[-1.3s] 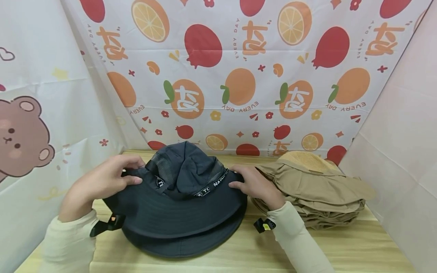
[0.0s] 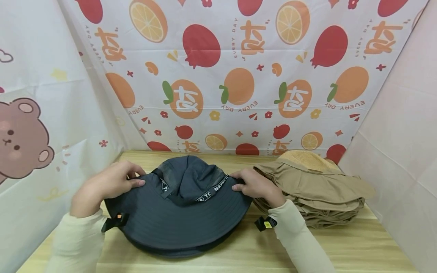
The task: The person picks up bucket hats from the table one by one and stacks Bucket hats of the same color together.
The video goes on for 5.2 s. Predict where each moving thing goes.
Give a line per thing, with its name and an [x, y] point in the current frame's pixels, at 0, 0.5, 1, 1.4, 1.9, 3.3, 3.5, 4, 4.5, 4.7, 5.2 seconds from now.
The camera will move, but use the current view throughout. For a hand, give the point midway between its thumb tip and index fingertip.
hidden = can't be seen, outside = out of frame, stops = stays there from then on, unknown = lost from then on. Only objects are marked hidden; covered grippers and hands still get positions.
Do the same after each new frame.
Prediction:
dark gray bucket hat with lettered band: [182, 199] [183, 205] [183, 209] stops
left hand: [134, 183] [139, 186] [137, 188] [136, 190] [136, 192] [143, 191] [147, 192] stops
right hand: [218, 182] [217, 187] [215, 188] [214, 190] [214, 192] [211, 192] [205, 198] [205, 202] stops

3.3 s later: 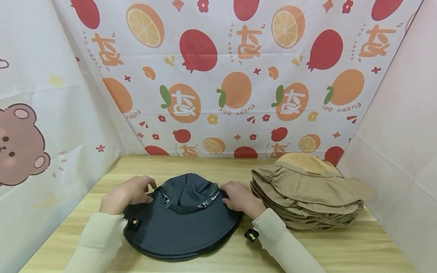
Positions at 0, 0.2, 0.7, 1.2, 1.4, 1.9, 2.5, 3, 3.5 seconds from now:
right hand: [209, 196] [204, 202] [204, 206] stops

